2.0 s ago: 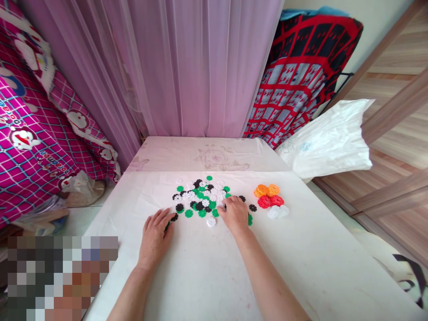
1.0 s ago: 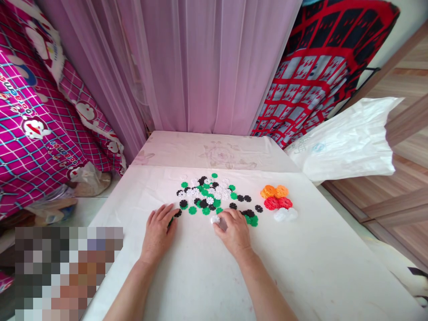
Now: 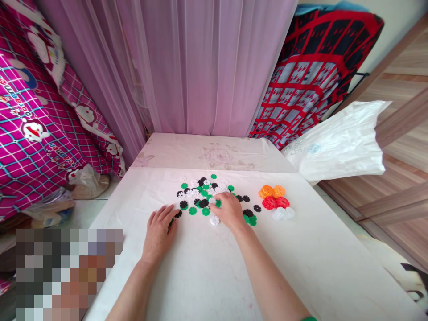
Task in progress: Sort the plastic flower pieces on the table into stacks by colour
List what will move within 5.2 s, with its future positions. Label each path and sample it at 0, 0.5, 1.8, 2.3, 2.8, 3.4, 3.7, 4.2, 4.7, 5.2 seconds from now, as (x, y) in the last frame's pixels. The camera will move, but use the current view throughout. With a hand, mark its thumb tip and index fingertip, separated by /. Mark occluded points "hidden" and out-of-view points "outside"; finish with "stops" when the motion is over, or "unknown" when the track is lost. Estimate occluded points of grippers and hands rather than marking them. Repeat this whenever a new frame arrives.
white plastic flower piece: (213, 202) (215, 218) hidden hidden hidden hidden hidden hidden hidden hidden
white plastic flower piece: hidden hidden hidden hidden (217, 194) (221, 205) (216, 217) (215, 219) hidden hidden
left hand: (175, 220)/(179, 211) (175, 220)/(179, 212) (141, 193)/(152, 186) (160, 193)/(167, 188) stops
right hand: (213, 204)/(214, 201) (218, 222)/(217, 218) (216, 192)/(213, 184) (222, 205)/(220, 196) (217, 196)/(220, 195) (219, 206)/(220, 204) (218, 221)/(217, 217) (223, 222)/(221, 220) (226, 228)/(219, 228) (227, 197)/(225, 189)

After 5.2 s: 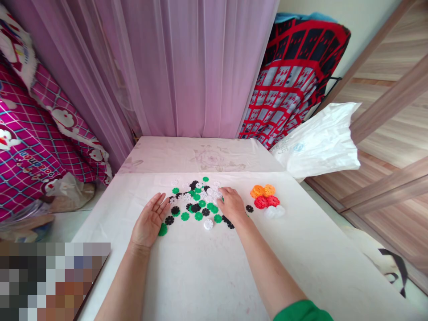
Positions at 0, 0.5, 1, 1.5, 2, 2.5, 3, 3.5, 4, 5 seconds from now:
white plastic flower piece: (219, 194) (221, 193) (228, 207) (231, 205) (231, 206) (231, 209) (233, 210) (222, 224) (217, 224) (208, 220)
left hand: (152, 200)/(160, 194) (152, 200)/(160, 194) (153, 200)/(160, 194) (153, 200)/(161, 194) (153, 199)/(161, 194) (170, 205)/(171, 199) (180, 216)/(182, 211) (176, 221)/(177, 213) stops
right hand: (220, 199)/(218, 191) (221, 193)/(218, 194) (228, 208)/(225, 207) (229, 207)/(230, 207) (228, 206)/(232, 209) (227, 206)/(234, 216) (234, 210)/(232, 211) (223, 229)/(223, 224) (218, 227)/(217, 223) (207, 225)/(210, 220)

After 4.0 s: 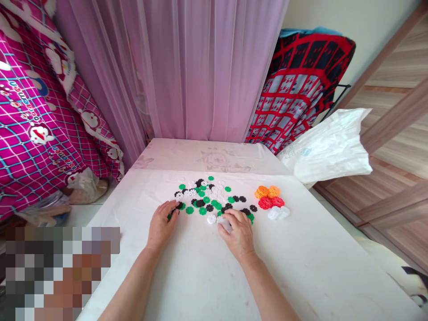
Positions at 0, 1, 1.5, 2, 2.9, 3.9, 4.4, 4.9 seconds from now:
right hand: (221, 223)/(220, 218) (211, 221)/(214, 216) (212, 221)/(215, 217) (220, 222)/(219, 221) (215, 223)/(209, 212) (211, 219)/(212, 213) (227, 213)/(223, 211) (227, 201)/(224, 194)

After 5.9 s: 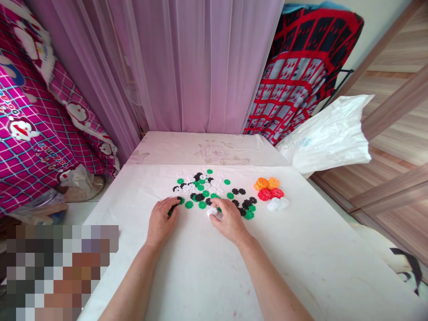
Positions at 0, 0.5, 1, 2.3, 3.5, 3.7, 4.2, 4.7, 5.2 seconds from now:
white plastic flower piece: hidden hidden (220, 190) (213, 210) stops
right hand: (214, 214)/(209, 202) (223, 207)/(218, 200) (222, 193)/(220, 191) (216, 212)/(215, 211) (215, 211)/(215, 211) (215, 211)/(216, 210) (215, 212)/(215, 211) stops

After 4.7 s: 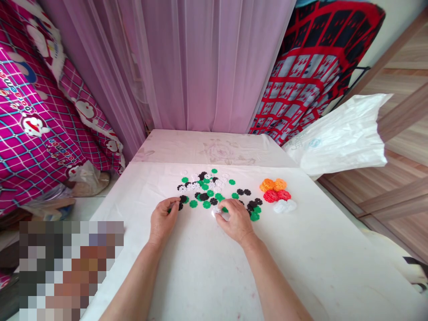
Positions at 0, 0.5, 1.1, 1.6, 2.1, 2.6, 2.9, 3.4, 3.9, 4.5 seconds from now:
white plastic flower piece: hidden hidden (218, 188) (225, 193) (217, 209) (217, 210) (217, 210) (216, 211) hidden hidden
white plastic flower piece: hidden hidden hidden hidden hidden hidden hidden hidden (218, 183) (218, 210)
right hand: (219, 213)/(219, 211) (218, 215)/(216, 212) (217, 191)/(219, 190) (223, 197)/(225, 195) (220, 214)/(220, 209) (221, 215)/(221, 209) (217, 216)/(217, 210) (221, 199)/(221, 196) (218, 185)/(219, 183) (219, 214)/(219, 209)

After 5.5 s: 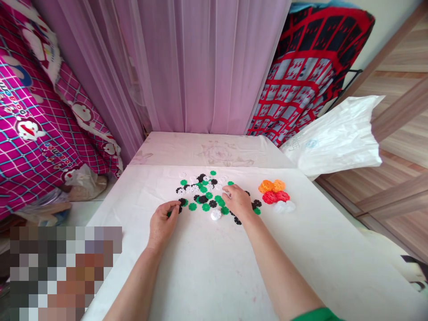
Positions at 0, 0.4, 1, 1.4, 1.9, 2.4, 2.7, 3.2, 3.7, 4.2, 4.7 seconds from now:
white plastic flower piece: hidden (218, 186) (219, 210) (217, 212) (216, 214) hidden hidden hidden hidden hidden hidden
white plastic flower piece: hidden hidden hidden hidden (222, 181) (222, 179) (219, 190) (226, 193) (226, 193) hidden hidden
bunch of green, black and white flower pieces: (195, 186) (195, 186) (195, 186) (195, 186) (195, 186) (195, 186) (195, 186) (197, 182) (204, 191) stops
left hand: (178, 206)/(179, 203) (177, 206)/(179, 203) (177, 206)/(179, 204) (177, 206)/(179, 203) (178, 206)/(179, 204) (178, 206)/(179, 204) (177, 207)/(179, 204) (198, 185)/(194, 176) (194, 189)/(195, 181) (167, 199)/(168, 193) (164, 190)/(166, 185)
right hand: (224, 194)/(222, 192) (218, 188)/(220, 186) (222, 216)/(221, 210) (220, 216)/(219, 212) (231, 204)/(227, 202) (221, 182)/(220, 173) (219, 189)/(214, 186) (237, 190)/(231, 187) (235, 192)/(229, 191) (219, 216)/(217, 213) (233, 196)/(230, 195)

